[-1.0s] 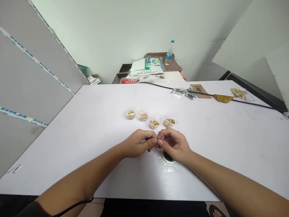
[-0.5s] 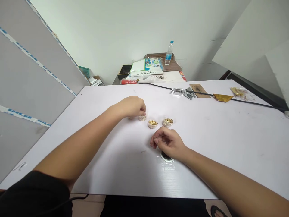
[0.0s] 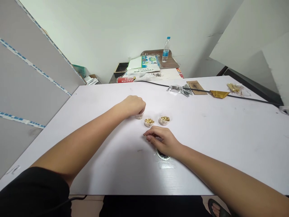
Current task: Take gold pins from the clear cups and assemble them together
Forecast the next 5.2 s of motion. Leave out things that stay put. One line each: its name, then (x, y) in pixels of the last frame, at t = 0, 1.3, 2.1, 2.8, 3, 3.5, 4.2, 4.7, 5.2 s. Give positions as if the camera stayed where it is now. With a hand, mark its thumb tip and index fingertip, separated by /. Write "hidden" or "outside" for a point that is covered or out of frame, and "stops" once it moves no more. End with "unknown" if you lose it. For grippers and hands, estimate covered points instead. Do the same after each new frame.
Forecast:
small gold pin: (144, 136) (142, 132) (149, 137) (147, 138) (144, 143) (144, 141) (146, 139) (148, 139) (148, 138)
left hand: (134, 112)/(136, 114) (146, 128)/(146, 129) (146, 133)/(146, 131) (146, 138)/(146, 129) (146, 140)/(148, 123) (146, 139)/(148, 126) (146, 137)/(144, 142) (145, 138)/(142, 143) (146, 139)/(143, 143)
right hand: (148, 136)/(145, 137) (148, 136)/(147, 139) (151, 135)/(151, 138) (149, 137)/(148, 140) (147, 142)/(145, 144) (147, 141)/(145, 143) (149, 139)/(147, 140) (150, 137)/(152, 141) (150, 137)/(152, 141)

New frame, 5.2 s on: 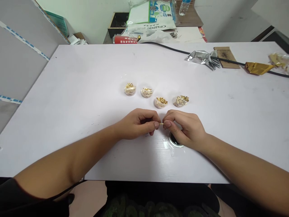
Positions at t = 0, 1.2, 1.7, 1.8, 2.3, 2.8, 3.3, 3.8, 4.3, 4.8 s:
small gold pin: (163, 124) (162, 120) (162, 119) (162, 119) (162, 119) (162, 117) (161, 116) (161, 115) (163, 118) (164, 119)
thin gold pin: (160, 124) (160, 120) (160, 119) (160, 119) (160, 119) (160, 117) (159, 116) (159, 114) (160, 117) (162, 120)
left hand: (159, 125)/(155, 130) (158, 123)/(155, 127) (158, 121)/(157, 125) (158, 121)/(157, 125) (158, 121)/(158, 125) (158, 120)/(157, 126) (158, 119)/(157, 125) (157, 116)/(157, 122) (159, 117)/(157, 125) (162, 121)/(161, 129)
right hand: (166, 122)/(167, 128) (163, 119)/(169, 127) (161, 116)/(167, 125) (161, 116)/(166, 125) (162, 117)/(167, 125) (162, 115)/(165, 124) (161, 114)/(163, 122) (161, 111)/(162, 118) (161, 113)/(163, 119) (164, 109)/(169, 126)

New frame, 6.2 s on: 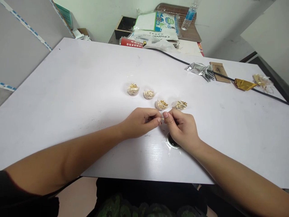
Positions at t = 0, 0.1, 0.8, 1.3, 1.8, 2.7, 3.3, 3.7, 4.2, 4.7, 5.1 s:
right hand: (164, 114)/(167, 125) (163, 114)/(166, 125) (163, 114)/(169, 126) (163, 114)/(168, 125) (164, 113)/(171, 126) (163, 113)/(169, 125) (162, 113)/(170, 125) (162, 114)/(168, 125) (162, 113)/(167, 124) (167, 119)/(169, 127) (168, 121)/(170, 130)

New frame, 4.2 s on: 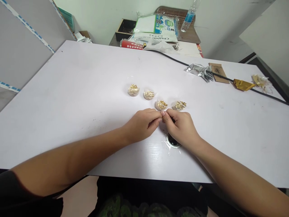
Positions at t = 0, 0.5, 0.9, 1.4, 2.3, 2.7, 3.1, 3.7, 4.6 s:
right hand: (162, 113)/(167, 124) (167, 118)/(169, 127) (168, 121)/(170, 129) (166, 122)/(172, 129) (163, 122)/(169, 130) (167, 122)/(170, 130) (166, 123)/(171, 130) (164, 123)/(171, 130) (163, 121)/(168, 130)

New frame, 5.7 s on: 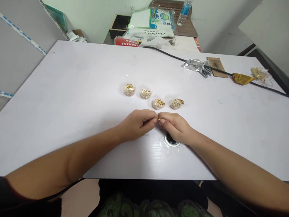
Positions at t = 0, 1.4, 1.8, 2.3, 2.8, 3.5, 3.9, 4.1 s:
right hand: (160, 120)/(165, 128) (161, 118)/(163, 129) (162, 116)/(164, 128) (163, 118)/(162, 128) (162, 119)/(164, 129) (162, 121)/(162, 127) (162, 123)/(158, 128) (162, 124)/(158, 128)

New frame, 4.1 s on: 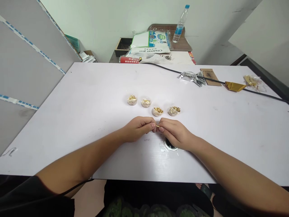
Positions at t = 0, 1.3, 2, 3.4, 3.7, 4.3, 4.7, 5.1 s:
left hand: (156, 125)/(152, 133) (154, 128)/(152, 131) (151, 122)/(148, 126) (155, 127)/(155, 128) (156, 130)/(154, 128) (151, 124)/(150, 126) (148, 121)/(149, 125) (150, 121)/(150, 124)
right hand: (161, 129)/(158, 133) (161, 127)/(168, 133) (164, 129)/(174, 133) (156, 129)/(163, 135) (154, 129)/(159, 134) (159, 133)/(172, 137) (158, 131)/(167, 135) (153, 127)/(155, 127)

